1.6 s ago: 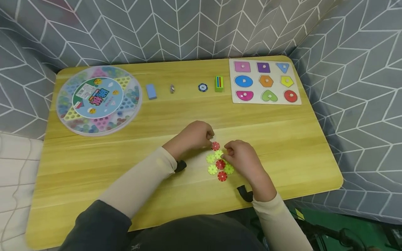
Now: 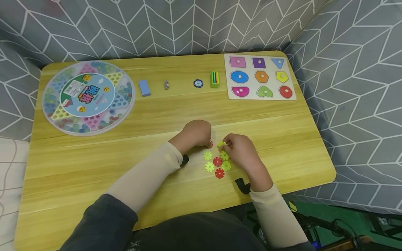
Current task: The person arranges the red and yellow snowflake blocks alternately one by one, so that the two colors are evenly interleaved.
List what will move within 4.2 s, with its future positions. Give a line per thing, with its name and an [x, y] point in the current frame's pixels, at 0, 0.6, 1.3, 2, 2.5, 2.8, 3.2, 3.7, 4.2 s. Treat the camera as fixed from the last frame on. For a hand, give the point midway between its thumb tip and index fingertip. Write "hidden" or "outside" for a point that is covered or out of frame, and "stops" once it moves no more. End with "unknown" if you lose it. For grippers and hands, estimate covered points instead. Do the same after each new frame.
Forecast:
red snowflake block: [210, 144] [210, 144] [190, 138] [152, 137] [144, 137] stops
yellow snowflake block: [221, 144] [222, 144] [212, 139] [180, 132] [163, 132] [154, 134] stops
left hand: [205, 144] [205, 145] [188, 136] [150, 134] [142, 134] [141, 135] [140, 135] stops
right hand: [221, 147] [222, 145] [213, 137] [180, 129] [162, 130] [153, 132] stops

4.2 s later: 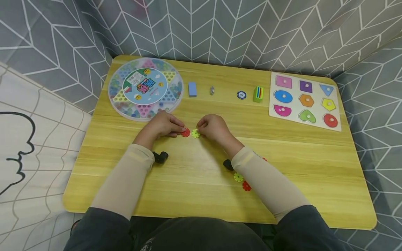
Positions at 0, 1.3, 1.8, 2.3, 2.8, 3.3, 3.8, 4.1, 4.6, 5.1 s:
red snowflake block: hidden [264, 162] [264, 162] [264, 162] [264, 162] [264, 161] [265, 160] [266, 156] [233, 129] [210, 130]
left hand: [182, 129] [200, 131] stops
right hand: [196, 129] [228, 124] [255, 145] [263, 162] [263, 163] [262, 162] [266, 159] [267, 154] [234, 127] [210, 128]

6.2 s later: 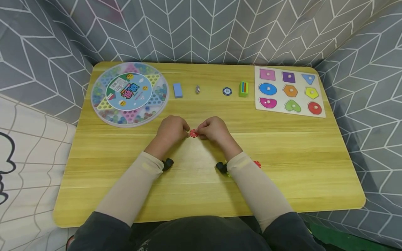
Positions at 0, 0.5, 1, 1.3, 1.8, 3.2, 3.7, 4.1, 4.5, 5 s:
yellow snowflake block: [230, 161] [230, 161] [230, 161] [230, 161] [230, 161] [226, 158] [217, 148] [205, 133] stops
left hand: [187, 132] [187, 132] [200, 134] [209, 141] [216, 150] [196, 132] [195, 134] [195, 134] [195, 134] [197, 132]
right hand: [195, 132] [220, 126] [255, 150] [254, 158] [230, 158] [222, 160] [215, 146] [204, 130] [204, 130] [207, 129]

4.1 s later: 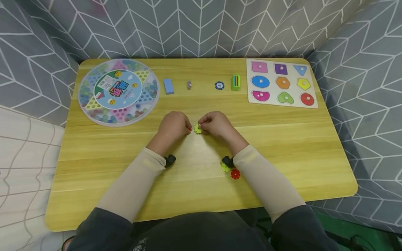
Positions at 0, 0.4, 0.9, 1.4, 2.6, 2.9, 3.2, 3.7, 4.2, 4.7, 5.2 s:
red snowflake block: [234, 162] [234, 162] [234, 162] [234, 162] [235, 161] [235, 160] [234, 157] [211, 129] [205, 129] stops
left hand: [188, 131] [188, 131] [190, 128] [198, 129] [198, 129] [199, 129] [198, 130] [198, 129] [198, 129] [198, 129] [205, 129]
right hand: [197, 126] [197, 126] [200, 126] [236, 141] [232, 164] [232, 164] [232, 155] [212, 125] [206, 125] [205, 126] [213, 126]

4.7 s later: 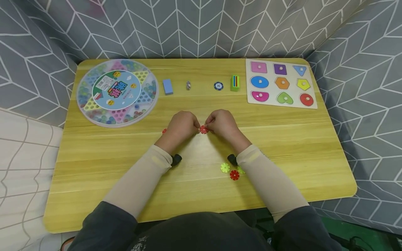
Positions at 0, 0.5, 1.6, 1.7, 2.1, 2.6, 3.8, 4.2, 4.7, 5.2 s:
yellow snowflake block: [225, 167] [225, 167] [224, 166] [223, 165] [224, 154] [219, 127] [212, 129] [212, 129] [216, 130] [216, 130]
left hand: [197, 130] [204, 130] [207, 130] [207, 130] [207, 130] [207, 129] [206, 129] [206, 129] [211, 129] [215, 129]
right hand: [204, 126] [212, 127] [222, 168] [222, 168] [223, 152] [220, 125] [213, 127] [214, 128] [227, 133] [238, 170]

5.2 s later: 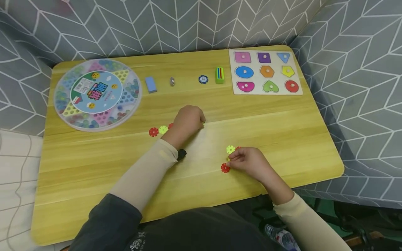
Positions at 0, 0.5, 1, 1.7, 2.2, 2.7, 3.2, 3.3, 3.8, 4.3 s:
red snowflake block: [225, 167] [225, 166] [226, 166] [219, 128] [210, 122] [209, 124] [209, 124] [209, 124] hidden hidden
left hand: [202, 124] [202, 123] [202, 124] [202, 125] [202, 124] [202, 124] [202, 124] [204, 125] [212, 123] [211, 124]
right hand: [227, 163] [223, 169] [223, 169] [220, 127] [211, 120] [209, 121] [209, 121] [212, 120] [227, 139] [227, 151]

